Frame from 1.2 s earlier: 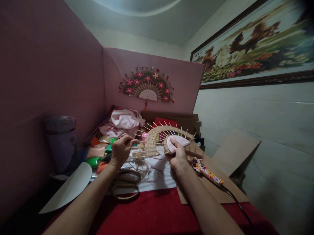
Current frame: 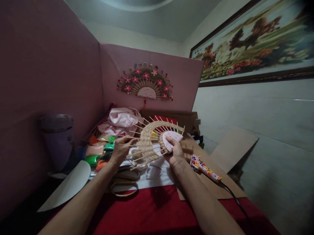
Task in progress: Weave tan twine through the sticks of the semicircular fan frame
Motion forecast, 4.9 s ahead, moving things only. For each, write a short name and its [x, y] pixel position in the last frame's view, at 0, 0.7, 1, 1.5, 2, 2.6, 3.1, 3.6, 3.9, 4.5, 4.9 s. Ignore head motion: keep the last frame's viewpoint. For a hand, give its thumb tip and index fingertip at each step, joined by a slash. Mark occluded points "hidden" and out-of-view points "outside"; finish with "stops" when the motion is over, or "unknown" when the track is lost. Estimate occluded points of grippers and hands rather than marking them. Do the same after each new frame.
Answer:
semicircular stick fan frame with woven band: [159, 137] [159, 139] [156, 140] [155, 140] stops
tan twine strand: [135, 154] [132, 149] [130, 148] [130, 148] [129, 149] [130, 150] [130, 152] [130, 153] [130, 153] [129, 154] [127, 153]
left hand: [137, 140]/[137, 140] [131, 137]/[129, 138] [130, 136]/[129, 137] [133, 138]/[131, 142] [130, 136]/[130, 138] [133, 136]/[131, 139] [135, 141]/[135, 140] [135, 138]/[133, 140] [136, 139]/[134, 140] [133, 138]/[132, 139] [129, 137]/[128, 138]
right hand: [166, 138]/[166, 137] [166, 139]/[167, 136] [163, 140]/[163, 138] [163, 141]/[161, 138] [161, 141]/[161, 140] [161, 141]/[160, 139] [162, 141]/[162, 139] [162, 140]/[161, 139] stops

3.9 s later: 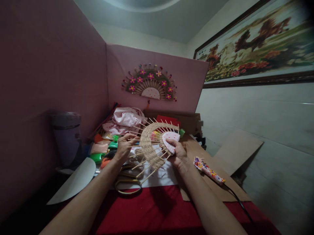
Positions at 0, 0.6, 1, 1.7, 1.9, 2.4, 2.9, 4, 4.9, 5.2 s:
semicircular stick fan frame with woven band: [159, 141] [159, 142] [158, 142] [160, 145] [158, 145] [160, 146] [158, 148] [157, 152] stops
tan twine strand: [134, 151] [133, 152] [131, 151] [130, 152] [129, 152] [129, 151] [129, 153] [126, 150] [126, 147] [126, 147]
left hand: [140, 138]/[138, 139] [138, 137]/[136, 138] [133, 136]/[132, 137] [133, 136]/[131, 137] [133, 136]/[131, 137] [131, 134]/[129, 135] [137, 136]/[135, 138] [127, 132]/[125, 134] [134, 137]/[131, 138] [133, 137]/[132, 137]
right hand: [166, 140]/[165, 139] [166, 142]/[164, 139] [166, 142]/[163, 140] [168, 141]/[164, 139] [167, 143]/[163, 140] [169, 142]/[165, 140] [166, 145]/[163, 143] [165, 148]/[160, 144] [167, 151]/[159, 148] [166, 150]/[161, 147]

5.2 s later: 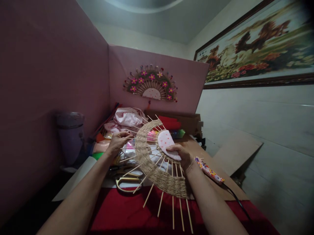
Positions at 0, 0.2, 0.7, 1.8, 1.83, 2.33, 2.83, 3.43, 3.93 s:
semicircular stick fan frame with woven band: [158, 153] [159, 148] [164, 135] [182, 128] [182, 128] [167, 138] [141, 132] [133, 132] [131, 133]
tan twine strand: [128, 147] [130, 147] [142, 151] [143, 150] [143, 150] [153, 147] [162, 145] [156, 141] [157, 146]
left hand: [135, 136]/[133, 137] [137, 137]/[136, 137] [156, 153]/[156, 150] [164, 148]/[166, 155] [165, 149]/[167, 155] [153, 141]/[153, 142] [131, 131]/[134, 127] [123, 130]/[126, 126] [122, 131]/[124, 128]
right hand: [167, 150]/[162, 147] [168, 146]/[164, 145] [172, 138]/[168, 136] [183, 137]/[174, 135] [180, 138]/[171, 136] [151, 151]/[151, 142] [160, 144]/[159, 142] stops

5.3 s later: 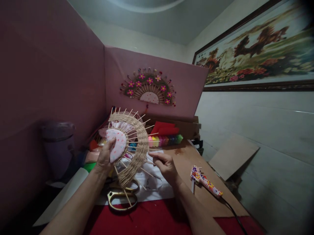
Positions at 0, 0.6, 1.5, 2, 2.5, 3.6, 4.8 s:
semicircular stick fan frame with woven band: [127, 142] [127, 141] [124, 138] [122, 140] hidden [121, 136] [131, 130]
tan twine strand: [149, 161] [147, 162] [146, 165] [145, 164] [143, 166] [144, 165] [145, 158]
left hand: [116, 139]/[120, 136] [116, 141]/[120, 136] [113, 139]/[117, 136] [108, 139]/[115, 136] unknown
right hand: [155, 159]/[149, 154] [151, 160]/[148, 154] [150, 163]/[145, 160] [153, 163]/[146, 161] [149, 169]/[140, 162] [147, 164]/[143, 164] [151, 158]/[146, 156]

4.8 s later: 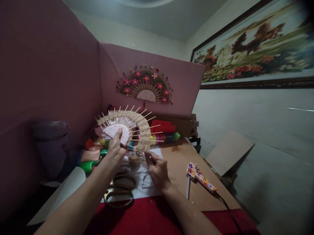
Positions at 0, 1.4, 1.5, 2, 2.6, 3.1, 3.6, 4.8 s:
semicircular stick fan frame with woven band: [127, 129] [125, 132] [126, 132] [128, 132] [125, 133] [122, 134] [125, 134] [126, 136]
tan twine strand: [140, 156] [137, 161] [137, 161] [141, 163] [148, 159] stops
left hand: [123, 129]/[124, 128] [124, 136]/[125, 132] [124, 136]/[126, 133] [126, 136]/[130, 136] [122, 136]/[125, 135] [120, 136]/[123, 134] [122, 136]/[126, 136] [122, 137]/[127, 137]
right hand: [147, 156]/[142, 154] [144, 164]/[139, 165] [143, 164]/[139, 166] [144, 164]/[141, 166] [153, 154]/[149, 154] [155, 154]/[153, 156] [152, 153]/[151, 155] [154, 152]/[153, 152]

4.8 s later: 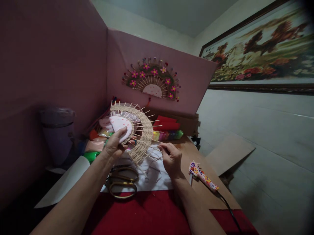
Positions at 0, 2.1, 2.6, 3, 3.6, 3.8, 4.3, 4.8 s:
semicircular stick fan frame with woven band: [132, 129] [138, 136] [138, 135] [137, 137] [138, 140] stops
tan twine strand: [154, 154] [158, 155] [158, 152] [159, 151] [161, 151] [161, 151] [163, 154] [166, 145]
left hand: [128, 129]/[133, 130] [132, 133]/[135, 134] [132, 133]/[134, 133] [130, 134]/[132, 135] stops
right hand: [160, 147]/[158, 147] [160, 145]/[159, 147] [163, 144]/[161, 144] [166, 143]/[166, 144] [167, 143]/[165, 144] [165, 143]/[164, 145] [164, 143]/[163, 144] [172, 141]/[171, 140]

